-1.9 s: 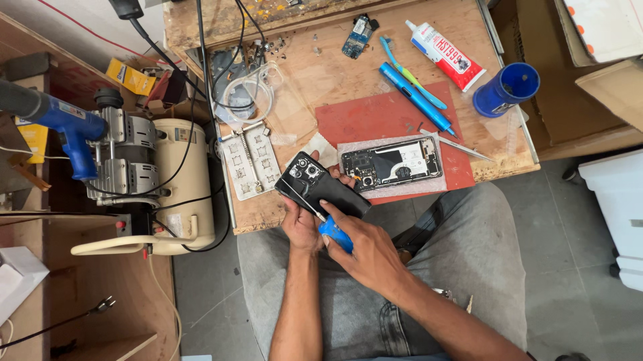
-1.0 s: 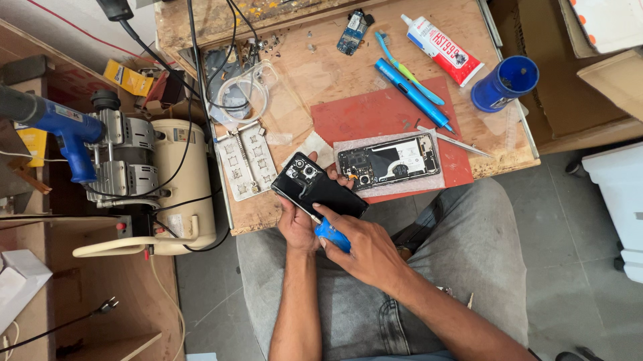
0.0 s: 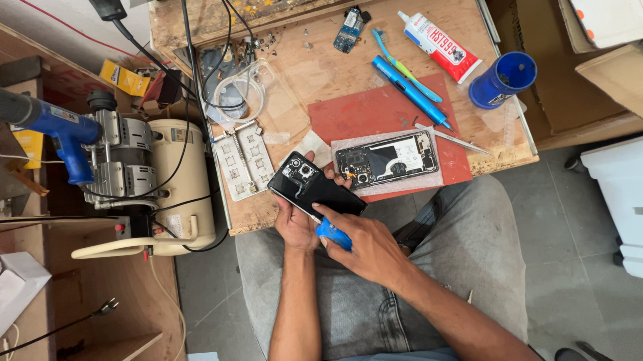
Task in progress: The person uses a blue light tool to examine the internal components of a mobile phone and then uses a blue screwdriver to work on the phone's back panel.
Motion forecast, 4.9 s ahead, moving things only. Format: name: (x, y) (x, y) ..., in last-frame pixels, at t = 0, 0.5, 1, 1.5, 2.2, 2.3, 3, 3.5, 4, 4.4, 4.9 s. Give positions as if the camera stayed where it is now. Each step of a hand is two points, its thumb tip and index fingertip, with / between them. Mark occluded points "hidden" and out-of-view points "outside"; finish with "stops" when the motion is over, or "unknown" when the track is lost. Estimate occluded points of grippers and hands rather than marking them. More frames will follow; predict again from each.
blue electric screwdriver: (334, 235) (337, 235) (339, 235) (344, 236) (346, 237) (347, 238) (353, 241) (359, 243) (364, 245) stops
right hand: (329, 244)/(318, 202) (332, 245)/(319, 203) (336, 246)/(323, 207) (339, 247)/(326, 207) (340, 247)/(328, 207) (341, 248)/(329, 208) (348, 253)/(333, 213) (354, 256)/(339, 214) (358, 256)/(344, 217) stops

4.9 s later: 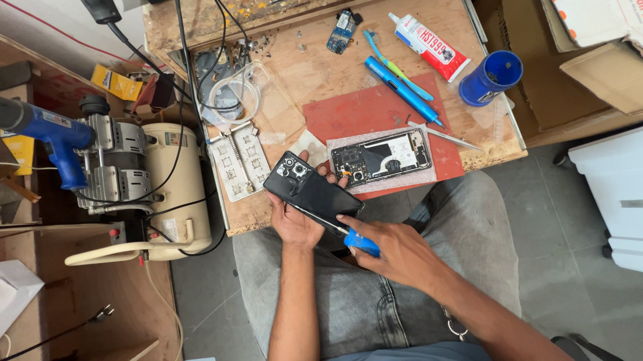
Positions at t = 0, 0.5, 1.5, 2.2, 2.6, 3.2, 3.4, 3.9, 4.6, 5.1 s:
blue electric screwdriver: (363, 243) (355, 240) (364, 244) (369, 247) (370, 249) (374, 252) (374, 252) (379, 255) (384, 257) (385, 258)
right hand: (358, 255)/(343, 214) (348, 252)/(335, 211) (361, 254)/(345, 216) (365, 258)/(348, 219) (367, 260)/(349, 220) (373, 263)/(351, 220) (373, 264)/(352, 221) (377, 265)/(355, 223) (381, 267)/(359, 226) (384, 269)/(361, 227)

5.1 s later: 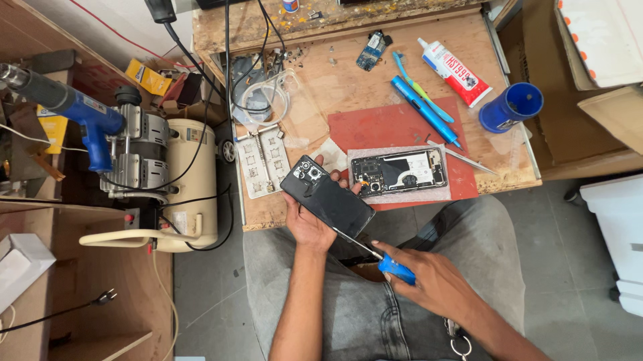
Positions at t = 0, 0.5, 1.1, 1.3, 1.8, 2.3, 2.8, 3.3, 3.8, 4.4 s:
blue electric screwdriver: (397, 270) (396, 270) (397, 271) (398, 271) (400, 272) (402, 274) (404, 276) (406, 276) (407, 278) (408, 282)
right hand: (395, 281)/(376, 237) (393, 281)/(374, 236) (393, 281)/(374, 237) (393, 280)/(373, 236) (395, 282)/(375, 239) (398, 283)/(377, 240) (400, 285)/(380, 242) (402, 285)/(382, 242) (406, 290)/(384, 244) (407, 292)/(386, 248)

